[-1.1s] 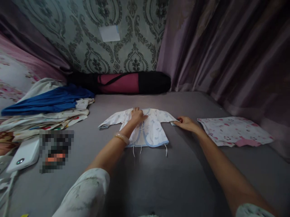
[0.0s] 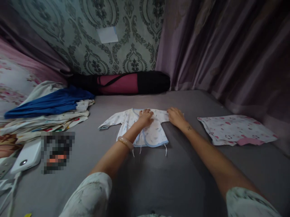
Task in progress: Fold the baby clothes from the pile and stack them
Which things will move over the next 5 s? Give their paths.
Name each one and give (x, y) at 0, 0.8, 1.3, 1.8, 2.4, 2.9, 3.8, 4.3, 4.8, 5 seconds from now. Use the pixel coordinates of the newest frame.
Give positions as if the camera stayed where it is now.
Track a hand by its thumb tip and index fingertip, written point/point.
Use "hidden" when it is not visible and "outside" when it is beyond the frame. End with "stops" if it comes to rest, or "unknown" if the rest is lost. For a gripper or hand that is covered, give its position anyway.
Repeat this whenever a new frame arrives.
white baby shirt with blue trim: (145, 127) (142, 127) (138, 127) (142, 125) (143, 126) (140, 127) stops
left hand: (150, 120)/(153, 115) (111, 116)/(112, 113) (107, 126)/(103, 125) (95, 122)/(100, 120) (98, 119)/(98, 120) (101, 116)/(101, 116) (137, 138)/(137, 137) unknown
right hand: (169, 113)/(167, 113) (155, 117)/(155, 111) (139, 111)/(137, 111) (124, 115)/(125, 112) (124, 116)/(123, 112) (127, 112)/(126, 109) (142, 134)/(143, 126) (143, 133)/(143, 129) (144, 130)/(144, 128) (145, 124)/(144, 122)

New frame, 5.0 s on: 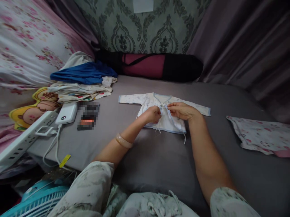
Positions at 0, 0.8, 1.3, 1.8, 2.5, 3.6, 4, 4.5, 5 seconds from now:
left hand: (159, 117)/(161, 119) (159, 126)/(156, 127) (147, 118)/(140, 119) (144, 122)/(138, 122) (142, 120)/(135, 119) (159, 109)/(163, 111) (160, 109)/(157, 111) (158, 109)/(156, 110) (164, 113)/(165, 110)
right hand: (167, 110)/(167, 108) (157, 114)/(159, 112) (162, 102)/(161, 103) (162, 103)/(161, 103) (164, 100)/(162, 99) (165, 100)/(163, 99) (163, 101)/(163, 101) (158, 128)/(159, 117) (182, 122)/(183, 116)

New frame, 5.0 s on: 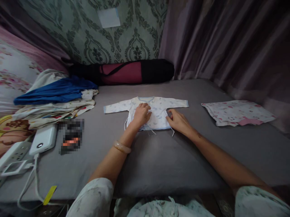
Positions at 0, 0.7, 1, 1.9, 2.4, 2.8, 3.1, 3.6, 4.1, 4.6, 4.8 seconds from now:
left hand: (151, 113)/(151, 110) (154, 116)/(153, 112) (160, 112)/(166, 108) (130, 116)/(128, 117) (130, 122)/(127, 125) (127, 124)/(126, 125) (130, 117)/(130, 112) (142, 113)/(139, 109) (136, 99)/(136, 98) (137, 97)/(135, 97) (147, 97)/(148, 95)
right hand: (168, 117)/(167, 112) (165, 116)/(166, 114) (166, 119)/(170, 124) (152, 114)/(153, 108) (132, 120)/(132, 112) (130, 122)/(130, 113) (140, 108)/(137, 102) (147, 110)/(149, 104) (142, 112)/(144, 106) (142, 112)/(143, 106) (151, 104)/(148, 99)

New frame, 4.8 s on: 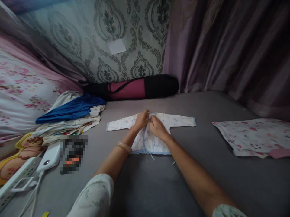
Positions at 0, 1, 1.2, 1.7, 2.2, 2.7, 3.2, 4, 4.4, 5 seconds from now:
left hand: (148, 114)/(150, 111) (162, 123)/(160, 116) (163, 123)/(161, 116) (167, 122)/(167, 117) (170, 126)/(165, 116) (171, 129)/(167, 114) (153, 114)/(153, 114) (151, 116)/(151, 115) (146, 117)/(146, 110) (144, 119)/(146, 116)
right hand: (152, 122)/(150, 116) (164, 119)/(168, 115) (175, 117)/(177, 114) (192, 120)/(194, 119) (193, 112)/(191, 112) (176, 107)/(175, 105) (166, 110)/(166, 109) (173, 107)/(167, 107) (163, 114)/(161, 112) (155, 122)/(157, 116)

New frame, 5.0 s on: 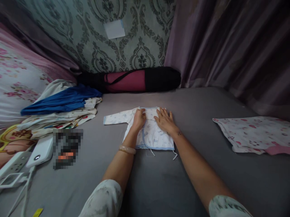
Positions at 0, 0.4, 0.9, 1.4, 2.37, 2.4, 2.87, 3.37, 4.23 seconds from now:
left hand: (144, 114)/(146, 110) (143, 115)/(146, 111) (143, 116)/(146, 113) (137, 112)/(135, 109) (129, 112)/(128, 111) (128, 112)/(128, 111) (109, 115)/(105, 116) (105, 112)/(107, 113) (124, 100)/(125, 105)
right hand: (155, 117)/(157, 110) (157, 116)/(160, 110) (159, 115)/(165, 110) (149, 117)/(152, 111) (135, 118)/(139, 111) (135, 119)/(139, 112) (129, 117)/(131, 111) (129, 117)/(132, 110) (142, 108)/(140, 107)

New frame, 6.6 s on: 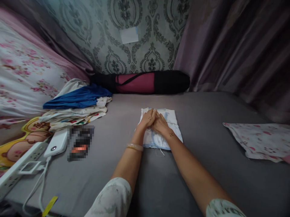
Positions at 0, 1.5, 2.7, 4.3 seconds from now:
right hand: (151, 122)/(150, 112) (161, 115)/(163, 110) (156, 122)/(155, 115) (185, 151)/(174, 147)

